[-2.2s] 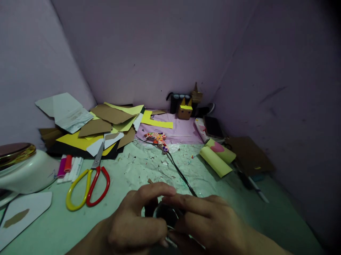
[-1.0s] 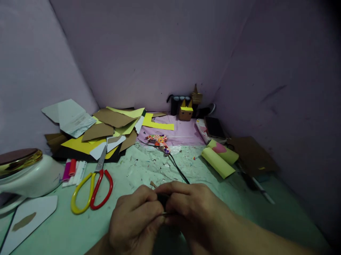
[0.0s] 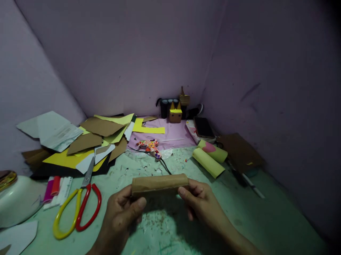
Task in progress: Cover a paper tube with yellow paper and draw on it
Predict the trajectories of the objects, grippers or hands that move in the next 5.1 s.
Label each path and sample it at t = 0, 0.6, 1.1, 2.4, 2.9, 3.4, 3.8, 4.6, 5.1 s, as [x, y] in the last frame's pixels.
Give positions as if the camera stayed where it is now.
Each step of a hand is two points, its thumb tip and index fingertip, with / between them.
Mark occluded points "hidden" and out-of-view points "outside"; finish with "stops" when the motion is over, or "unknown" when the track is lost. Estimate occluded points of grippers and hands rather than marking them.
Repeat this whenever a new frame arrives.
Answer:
brown cardboard tube: [159, 186] [160, 188] [155, 182] [151, 187] [147, 189] [145, 189] [144, 202] [152, 185] [121, 168]
left hand: [148, 195]/[146, 192] [147, 185]/[143, 202] [141, 176]/[136, 188] [156, 201]/[156, 183] [161, 207]/[154, 186] [155, 201]/[154, 184] [140, 179]/[152, 190] [131, 191]/[146, 179] [118, 173]/[115, 166]
right hand: [173, 187]/[173, 195] [184, 173]/[179, 188] [181, 179]/[174, 179] [134, 201]/[141, 175] [155, 213]/[150, 162] [153, 192]/[154, 169] [160, 180]/[162, 184] [169, 170]/[167, 172] [158, 163]/[162, 157]

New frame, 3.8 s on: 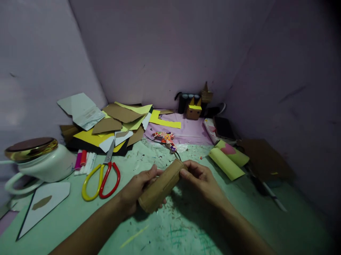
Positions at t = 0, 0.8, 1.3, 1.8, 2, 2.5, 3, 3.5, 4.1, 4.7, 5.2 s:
brown cardboard tube: [162, 186] [171, 172] [142, 152] [129, 147] [127, 146] [128, 145] [130, 144] [131, 143] [127, 145] stops
colorful patterned glue gun: [165, 138] [165, 138] [165, 138] [164, 138] [166, 134] [180, 144] [177, 149] [182, 162] [179, 165] [180, 168] [179, 171]
left hand: [160, 165]/[168, 177] [155, 173]/[165, 165] [139, 155]/[136, 149] [130, 152]/[127, 145] [128, 151]/[127, 145] [128, 152]/[128, 145] [129, 152]/[129, 144] [130, 152]/[129, 142] [134, 152]/[132, 144] [139, 154]/[134, 144] [139, 155]/[133, 146]
right hand: [180, 169]/[180, 173] [189, 162]/[185, 163] [174, 154]/[178, 150] [164, 141]/[165, 146] [165, 145]/[164, 142] [179, 170]/[174, 155] [187, 164]/[179, 157] [186, 162]/[178, 167] [183, 175]/[175, 188] [183, 181]/[172, 175] [184, 183]/[176, 167]

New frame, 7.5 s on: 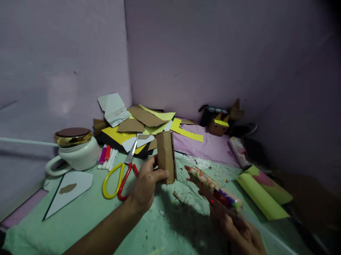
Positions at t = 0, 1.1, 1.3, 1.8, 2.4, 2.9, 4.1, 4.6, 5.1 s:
brown cardboard tube: [166, 157] [179, 167] [180, 167] [181, 170] [190, 181] [195, 191] [210, 182] [209, 182] [205, 182]
colorful patterned glue gun: [216, 191] [225, 179] [225, 179] [226, 169] [205, 166] stops
left hand: [170, 172]/[168, 156] [179, 179]/[173, 159] [180, 179]/[174, 158] [176, 179]/[175, 164] [181, 187]/[187, 176] [181, 197]/[189, 183] [178, 200]/[182, 190] [177, 197]/[181, 196] [179, 193]/[178, 196]
right hand: [219, 212]/[209, 196] [249, 195]/[226, 190] [247, 194]/[228, 194] [240, 178]/[233, 188] [230, 190]/[230, 163] [223, 201]/[225, 169] [236, 189]/[243, 173] [233, 192]/[242, 175] [227, 190]/[234, 174]

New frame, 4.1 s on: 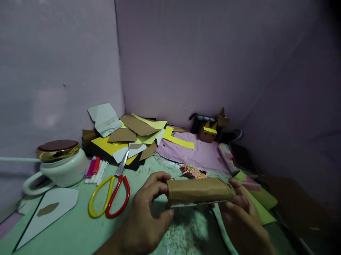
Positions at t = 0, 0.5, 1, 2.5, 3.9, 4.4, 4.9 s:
brown cardboard tube: [199, 192] [198, 192] [194, 192] [186, 191] [191, 193] stops
left hand: [168, 213]/[172, 203] [166, 211]/[170, 209] [168, 206]/[167, 210] [166, 189]/[164, 196] [172, 191]/[171, 198] [177, 194]/[174, 201] [174, 195]/[171, 202]
right hand: [223, 198]/[230, 180] [221, 201]/[229, 183] [216, 200]/[222, 181] [213, 204]/[214, 179] [212, 201]/[217, 184] [211, 199]/[222, 189] [207, 199]/[216, 186]

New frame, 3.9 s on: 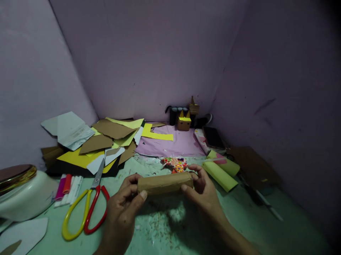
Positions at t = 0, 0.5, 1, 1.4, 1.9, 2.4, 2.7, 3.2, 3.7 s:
left hand: [145, 189]/[146, 195] [150, 190]/[150, 196] [148, 191]/[147, 199] [154, 194]/[153, 185] [154, 196]/[151, 185] [149, 194]/[152, 195] [146, 190]/[145, 183] [147, 190]/[145, 184] [150, 192]/[150, 193]
right hand: [183, 186]/[189, 169] [182, 184]/[193, 172] [178, 186]/[188, 171] [176, 189]/[186, 174] [176, 193]/[187, 179] [179, 187]/[190, 174] [184, 183]/[192, 172] [181, 188]/[186, 170] [181, 186]/[189, 172]

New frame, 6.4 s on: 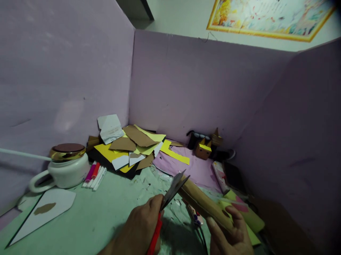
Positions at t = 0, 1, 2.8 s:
brown cardboard tube: hidden [210, 204] [189, 216]
scissors with red and yellow handles: [163, 207] [161, 207] [183, 203]
left hand: [155, 215]/[165, 207] [162, 215]/[163, 221] [188, 228]/[191, 204]

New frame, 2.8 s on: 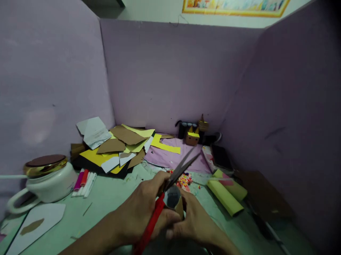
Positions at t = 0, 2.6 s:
brown cardboard tube: [174, 202] [182, 203]
scissors with red and yellow handles: [164, 192] [126, 186]
left hand: [173, 213]/[175, 191] [128, 191]/[129, 184]
right hand: [161, 238]/[158, 196] [170, 207]/[173, 192]

